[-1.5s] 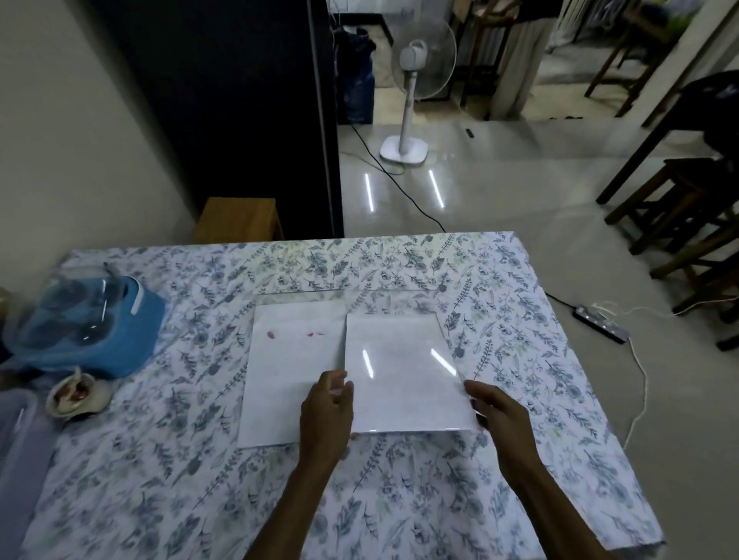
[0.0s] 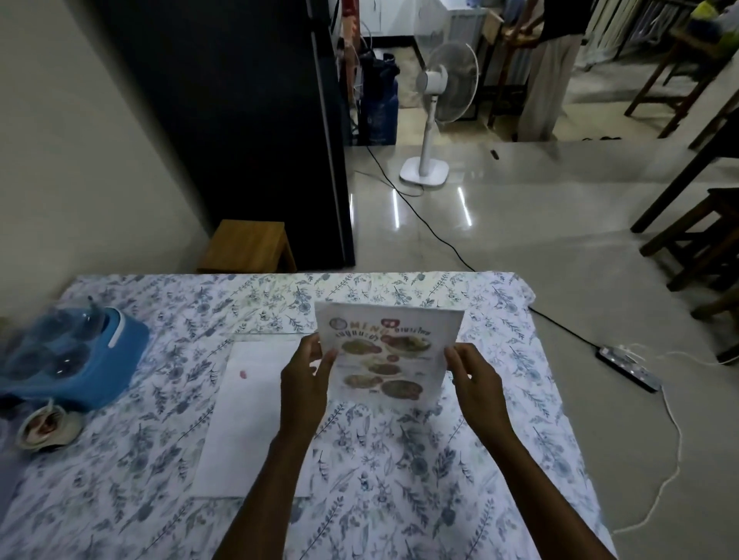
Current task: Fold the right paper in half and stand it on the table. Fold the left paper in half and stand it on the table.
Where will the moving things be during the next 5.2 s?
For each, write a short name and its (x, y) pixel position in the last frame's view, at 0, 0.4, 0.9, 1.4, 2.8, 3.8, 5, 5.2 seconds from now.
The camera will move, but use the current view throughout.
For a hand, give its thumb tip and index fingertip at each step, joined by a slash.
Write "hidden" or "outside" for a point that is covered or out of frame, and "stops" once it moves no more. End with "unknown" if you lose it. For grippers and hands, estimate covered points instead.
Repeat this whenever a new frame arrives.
Chinese food menu in clear stand: (252, 413) (252, 413) (252, 413) (252, 413) (153, 475) (204, 362) (202, 358) (203, 355)
left hand: (335, 350)/(327, 336) (335, 344)/(332, 332) (316, 369)/(301, 347) (212, 463)/(203, 443) (14, 492)/(55, 475) (133, 352)/(137, 345) (154, 360)/(123, 334) (157, 356)/(120, 331)
right hand: (451, 351)/(442, 358) (445, 355)/(442, 364) (432, 411)/(438, 400) (303, 481)/(318, 464) (220, 476)/(233, 456) (255, 352)/(265, 345) (255, 355)/(275, 338) (270, 366)/(289, 350)

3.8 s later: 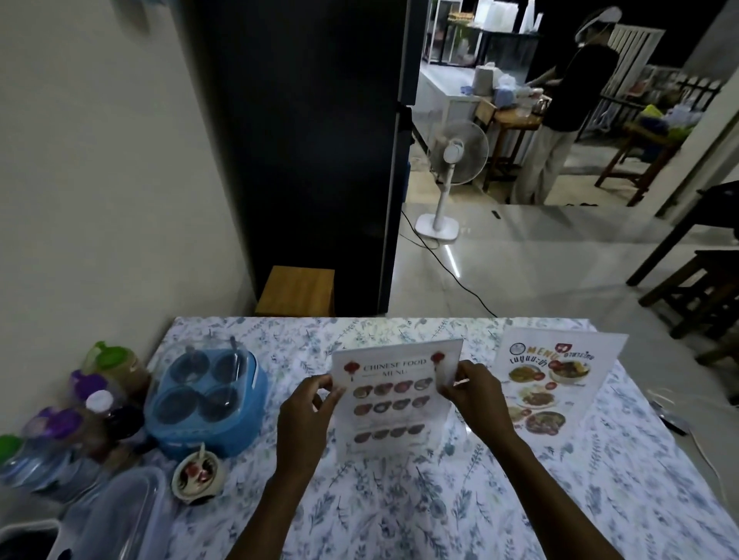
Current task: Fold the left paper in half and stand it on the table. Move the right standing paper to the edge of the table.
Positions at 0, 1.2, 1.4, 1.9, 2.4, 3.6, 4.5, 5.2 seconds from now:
Thai food menu in clear stand: (550, 386) (550, 386) (550, 386) (550, 386) (550, 386) (608, 342) (580, 297) (572, 287)
left hand: (341, 388)/(336, 381) (365, 395)/(331, 369) (380, 389)/(345, 365) (501, 429)/(489, 409) (506, 421)/(473, 396) (568, 370)/(550, 352) (555, 323)/(542, 320) (549, 315)/(535, 320)
right hand: (438, 388)/(448, 381) (444, 390)/(456, 374) (465, 400)/(477, 385) (543, 438)/(552, 426) (564, 443)/(578, 423) (653, 394)/(649, 395) (612, 335)/(615, 339) (605, 325)/(603, 328)

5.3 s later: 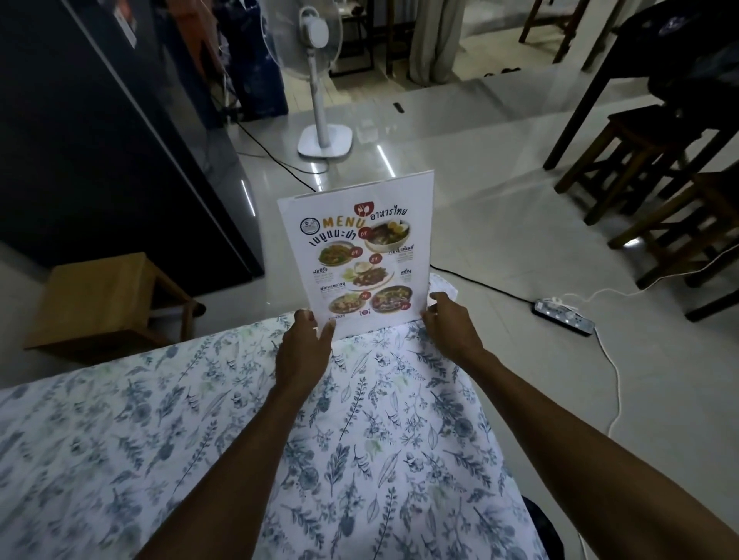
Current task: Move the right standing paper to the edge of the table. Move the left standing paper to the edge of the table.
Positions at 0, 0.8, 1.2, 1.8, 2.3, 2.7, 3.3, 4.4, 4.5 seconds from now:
left hand: (332, 320)/(315, 323) (242, 464)/(225, 448) outside outside outside outside outside outside outside
right hand: (426, 309)/(429, 304) (342, 451)/(362, 406) outside outside outside outside/(56, 549) outside outside outside

